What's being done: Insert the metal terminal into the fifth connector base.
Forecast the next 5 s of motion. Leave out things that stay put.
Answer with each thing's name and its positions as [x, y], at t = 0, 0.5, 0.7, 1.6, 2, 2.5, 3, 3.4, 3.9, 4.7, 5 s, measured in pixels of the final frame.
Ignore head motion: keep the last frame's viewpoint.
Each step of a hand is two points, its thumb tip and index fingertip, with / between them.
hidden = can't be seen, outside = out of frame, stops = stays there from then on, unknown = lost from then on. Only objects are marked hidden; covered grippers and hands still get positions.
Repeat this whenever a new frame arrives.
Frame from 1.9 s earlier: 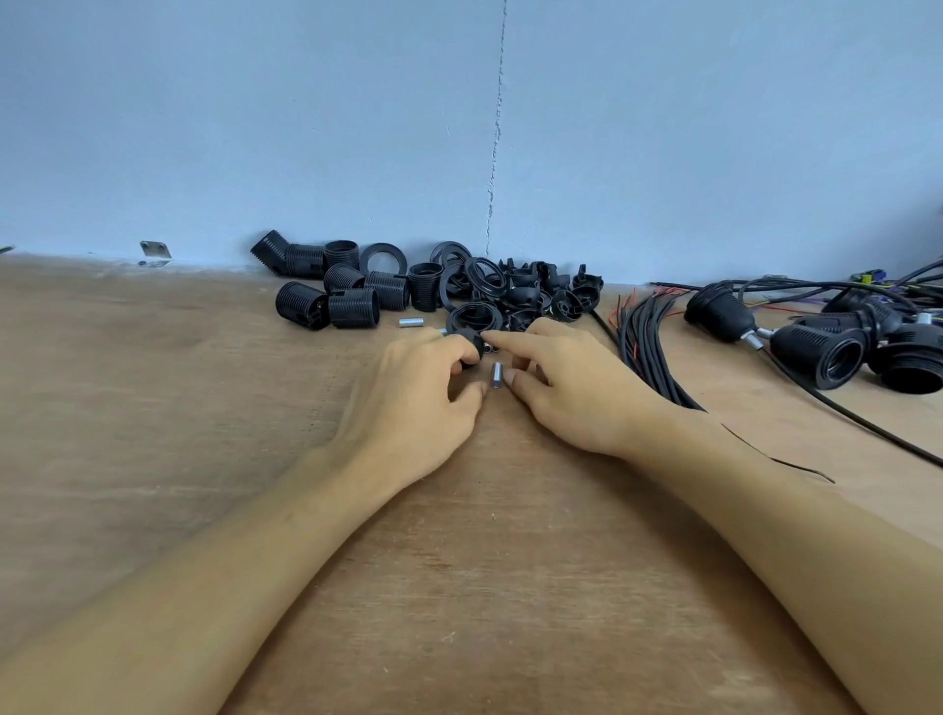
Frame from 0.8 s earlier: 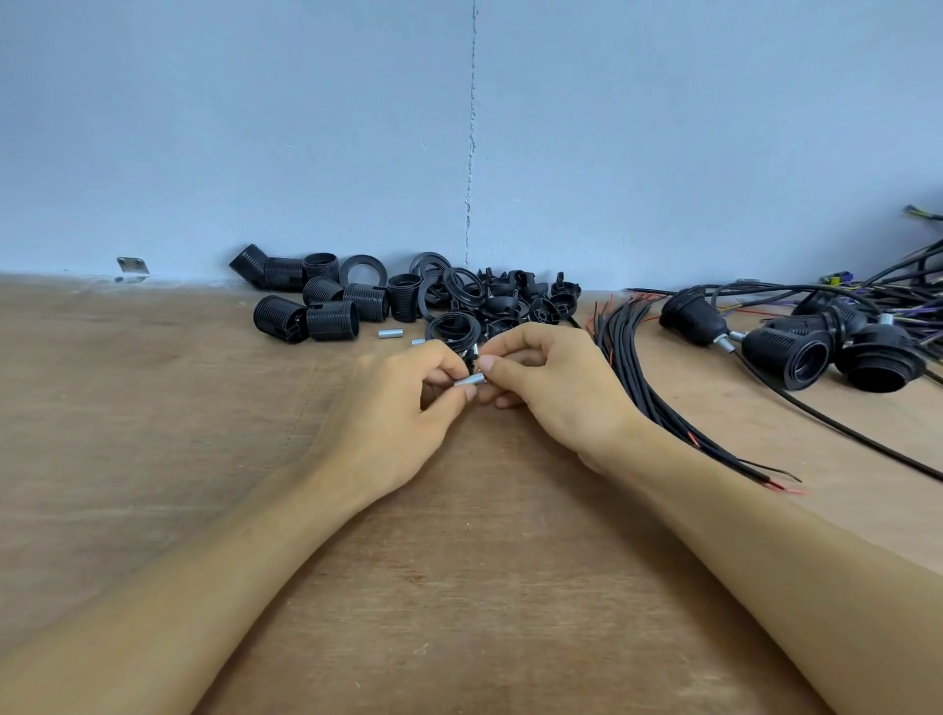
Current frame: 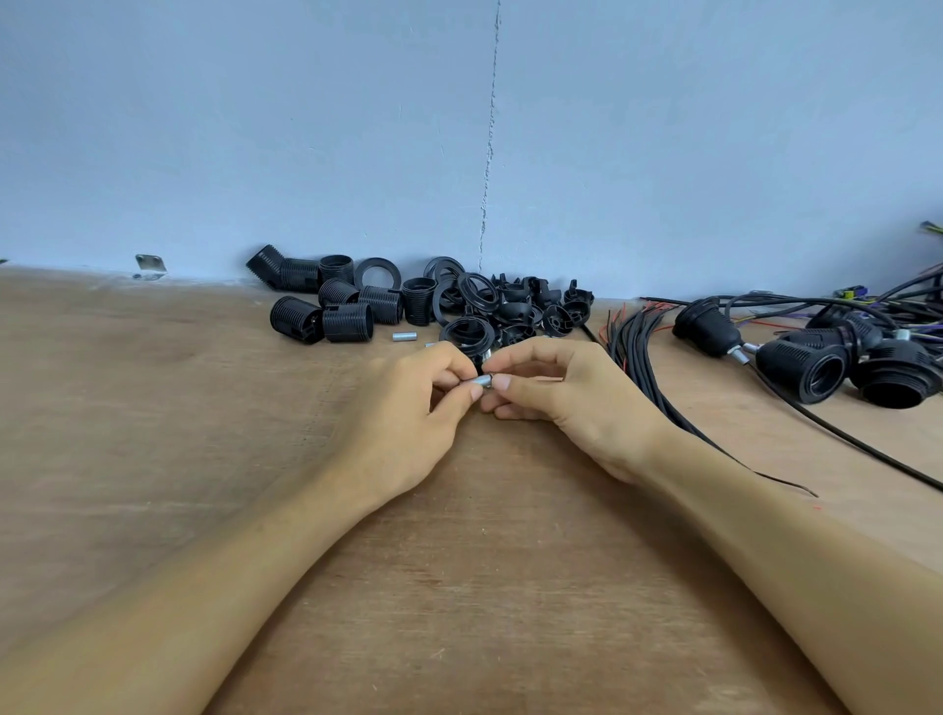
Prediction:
silver threaded metal tube: [480, 382] [480, 384] [480, 379] [483, 367] [481, 362] [477, 364] [481, 374] stops
small silver hex nut: [491, 380] [489, 383] [489, 376] [490, 364] [489, 361] [490, 360] [492, 369] stops
left hand: [474, 385]/[479, 387] [472, 387]/[476, 389] [474, 382]/[476, 384] [472, 370]/[481, 369] [471, 368]/[480, 372] [473, 376]/[478, 368] [478, 380]/[486, 374] [482, 387]/[490, 378] [484, 388]/[489, 378] [474, 381]/[488, 365] [477, 381]/[494, 366]
right hand: [496, 383]/[488, 373] [493, 387]/[480, 372] [495, 374]/[483, 370] [500, 366]/[480, 361] [498, 365]/[482, 358] [504, 329]/[498, 366] [494, 359]/[489, 379] [498, 353]/[503, 391] [490, 386]/[481, 374] [516, 322]/[499, 380] [516, 322]/[495, 391]

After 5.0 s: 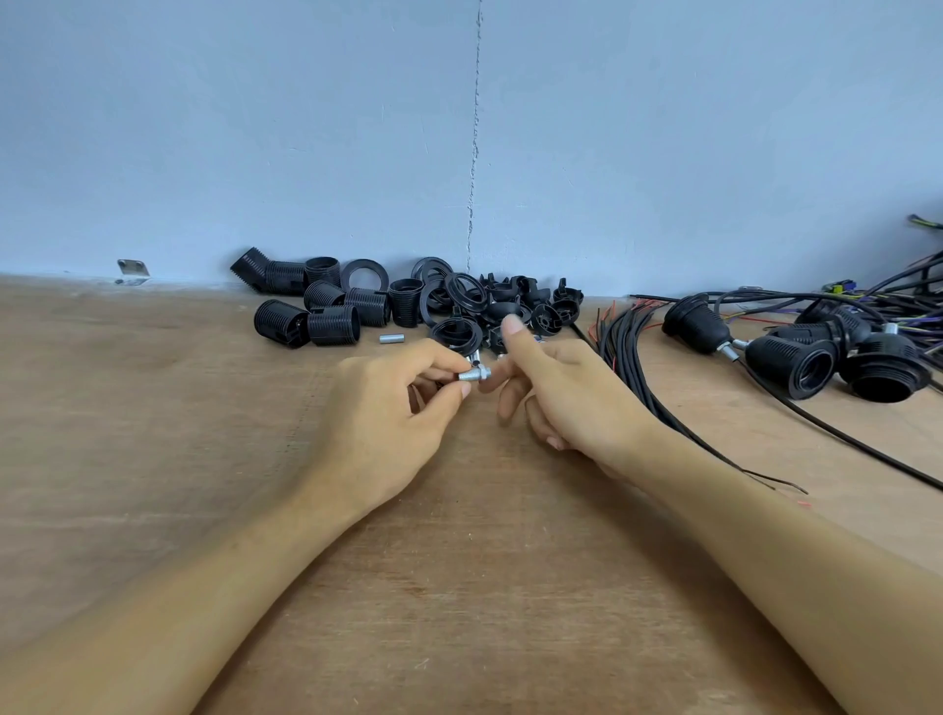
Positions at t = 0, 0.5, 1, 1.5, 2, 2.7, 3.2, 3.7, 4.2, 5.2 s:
silver threaded metal tube: [469, 376] [447, 365] [445, 358] [455, 360] [460, 366] [473, 371] [466, 369] [457, 364] [460, 368] [479, 376]
small silver hex nut: [483, 373] [459, 363] [458, 358] [467, 359] [473, 361] [488, 368] [480, 366] [472, 359] [474, 365] [489, 373]
black domed socket cap: hidden [465, 385] [495, 353] [485, 359] [494, 364] [508, 369] [501, 367] [493, 362] [494, 363] [509, 370]
left hand: [463, 382]/[479, 367] [445, 368]/[449, 365] [442, 368]/[447, 357] [453, 366]/[461, 354] [455, 376]/[463, 359] [473, 377]/[487, 351] [468, 375]/[479, 358] [461, 370]/[472, 354] [458, 375]/[471, 365] [470, 383]/[482, 365]
right hand: [502, 322]/[482, 393] [473, 403]/[464, 346] [505, 340]/[479, 342] [486, 339]/[470, 362] [483, 331]/[471, 341] [507, 299]/[483, 400] [491, 325]/[474, 380] [497, 347]/[469, 366] [493, 335]/[472, 369] [496, 306]/[493, 366]

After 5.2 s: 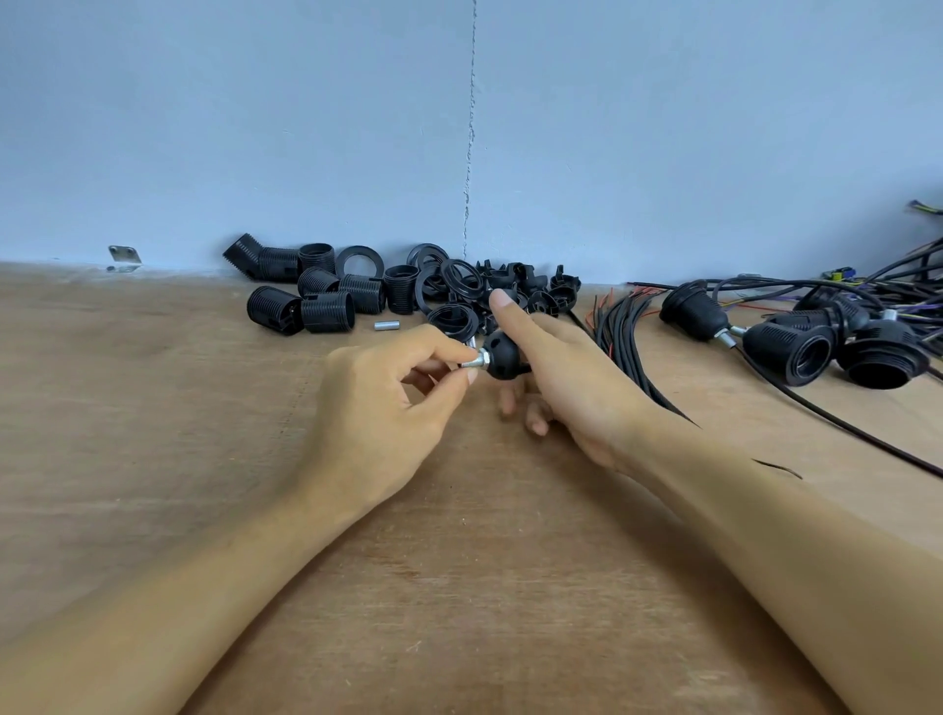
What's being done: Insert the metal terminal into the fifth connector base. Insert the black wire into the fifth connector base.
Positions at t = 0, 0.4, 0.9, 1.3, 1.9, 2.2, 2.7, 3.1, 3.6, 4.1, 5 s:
silver threaded metal tube: [473, 361] [448, 347] [460, 357] [441, 343] [464, 353] [454, 346] [451, 345] [478, 356] [445, 342] [457, 374] [436, 397]
small silver hex nut: [483, 358] [461, 344] [473, 357] [451, 343] [476, 354] [466, 347] [457, 345] [487, 354] [456, 342] hidden hidden
black domed socket cap: [504, 355] [479, 346] [494, 358] [471, 340] [495, 361] [485, 353] [473, 343] [504, 357] [471, 345] [465, 395] [463, 382]
left hand: [464, 368]/[476, 350] [450, 351]/[455, 339] [462, 363]/[474, 343] [443, 347]/[452, 336] [459, 356]/[467, 354] [451, 349]/[455, 346] [444, 348]/[451, 349] [473, 360]/[479, 361] [444, 346]/[451, 336] [471, 380]/[475, 379] [485, 392]/[480, 336]
right hand: [491, 291]/[488, 352] [479, 320]/[470, 354] [491, 292]/[491, 392] [471, 342]/[497, 373] [500, 291]/[485, 351] [474, 316]/[485, 383] [471, 336]/[477, 354] [481, 311]/[500, 371] [478, 307]/[487, 397] [582, 352]/[594, 336] [573, 260]/[556, 260]

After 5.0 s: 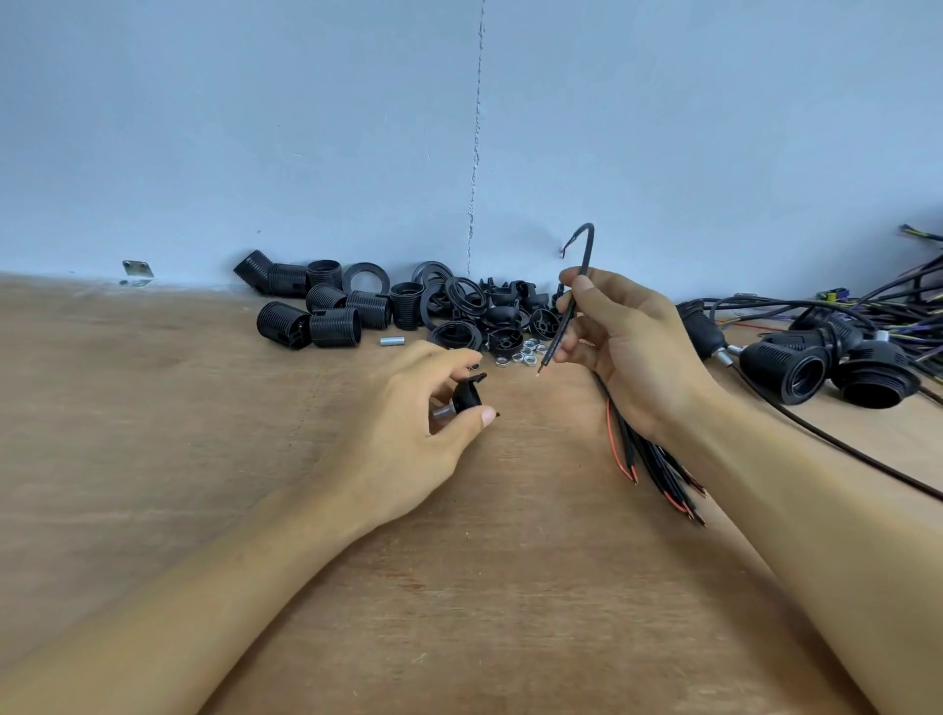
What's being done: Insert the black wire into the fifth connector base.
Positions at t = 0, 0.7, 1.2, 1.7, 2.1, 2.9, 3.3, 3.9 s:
silver threaded metal tube: [441, 413] [445, 396] [441, 405] [442, 404] [460, 412] [496, 427] [457, 359] [480, 364]
small silver hex nut: hidden hidden hidden hidden hidden hidden [452, 352] [471, 361]
black domed socket cap: [467, 398] [465, 377] [462, 382] [462, 378] [465, 382] [503, 393] [440, 337] [454, 357]
black cable with red and black wires: [581, 273] [559, 202] [555, 202] [626, 266] [592, 299] [469, 291] [392, 319] [526, 368]
left hand: [489, 409]/[484, 354] [489, 400]/[466, 309] [493, 402]/[470, 317] [494, 396]/[474, 320] [495, 388]/[491, 344] [505, 378]/[510, 352] [437, 326]/[435, 338] [460, 352]/[451, 349]
right hand: [575, 281]/[558, 281] [527, 301]/[513, 302] [515, 305]/[509, 307] [485, 329]/[496, 336] [478, 335]/[471, 361] [494, 330]/[480, 315] [474, 377]/[463, 362] [562, 345]/[550, 325]

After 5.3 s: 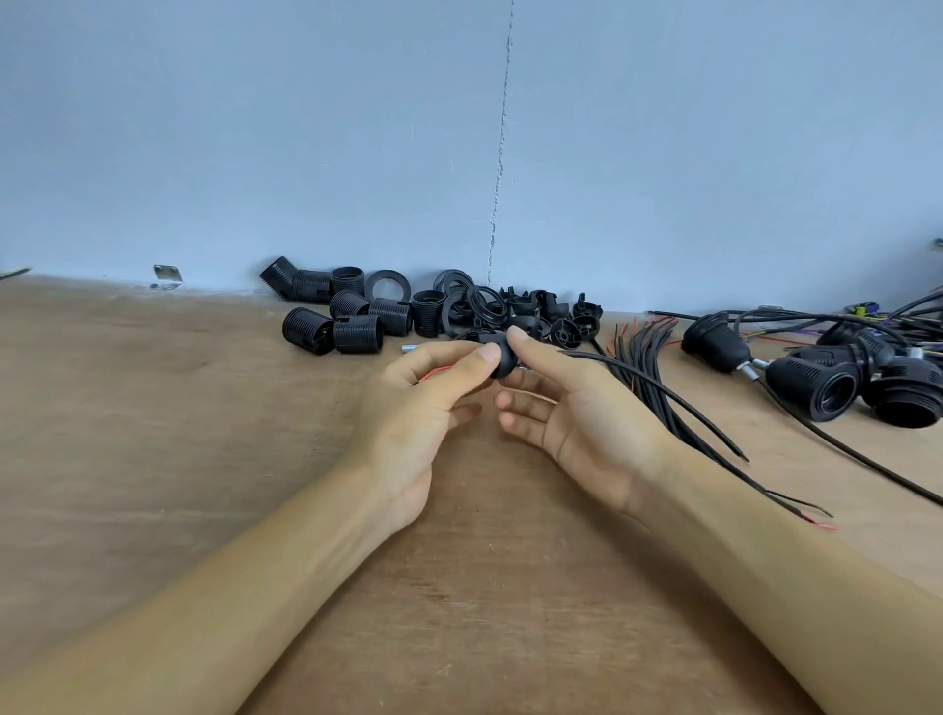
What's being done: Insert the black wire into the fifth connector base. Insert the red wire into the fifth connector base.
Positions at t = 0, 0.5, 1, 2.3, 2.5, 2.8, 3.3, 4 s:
black domed socket cap: [500, 357] [551, 357] [543, 374] [546, 386] [551, 378] [545, 382] [577, 363] [556, 382]
black cable with red and black wires: [641, 376] [691, 381] [685, 396] [671, 378] [678, 380] [682, 386] [694, 380] [670, 382]
black ribbed socket body: [358, 333] [358, 333] [358, 333] [372, 333] [389, 333] [429, 348] [459, 351] [473, 397]
left hand: [496, 354]/[493, 349] [493, 355]/[474, 331] [475, 398]/[494, 387] [387, 344]/[366, 310] [409, 345]/[382, 310] [448, 366]/[426, 309] [437, 361]/[465, 323] [472, 429]/[495, 367]
right hand: [510, 330]/[494, 354] [535, 329]/[521, 343] [533, 335]/[543, 391] [515, 384]/[509, 384] [519, 371]/[516, 378] [518, 382]/[511, 382] [536, 341]/[534, 354] [510, 363]/[495, 361]

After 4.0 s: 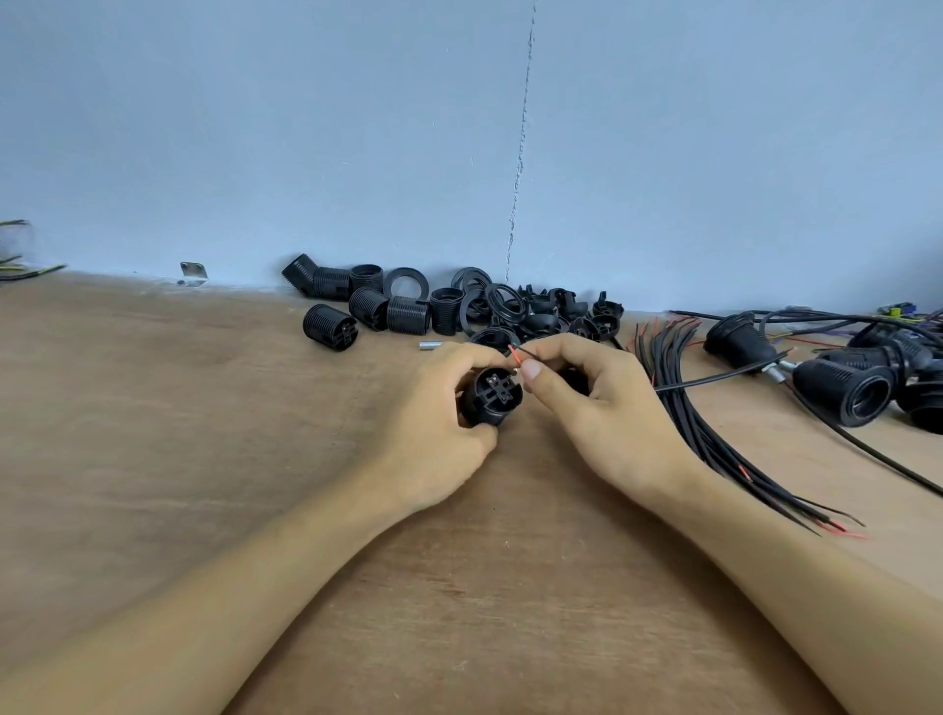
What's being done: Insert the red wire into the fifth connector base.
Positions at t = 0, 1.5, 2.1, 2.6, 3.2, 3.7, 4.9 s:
black domed socket cap: [575, 382] [572, 395] [569, 399] [570, 396] [570, 401] [570, 401] [558, 416]
black ribbed socket body: [491, 395] [475, 387] [469, 387] [470, 391] [472, 397] [471, 399] [477, 409]
left hand: [489, 428]/[513, 365] [502, 415]/[492, 365] [479, 409]/[489, 356] [475, 404]/[496, 353] [471, 412]/[498, 349] [478, 414]/[498, 356] [498, 435]/[509, 360]
right hand: [528, 362]/[513, 360] [532, 361]/[521, 367] [513, 379]/[519, 398] [510, 386]/[514, 403] [517, 393]/[518, 404] [518, 394]/[519, 407] [512, 402]/[509, 404]

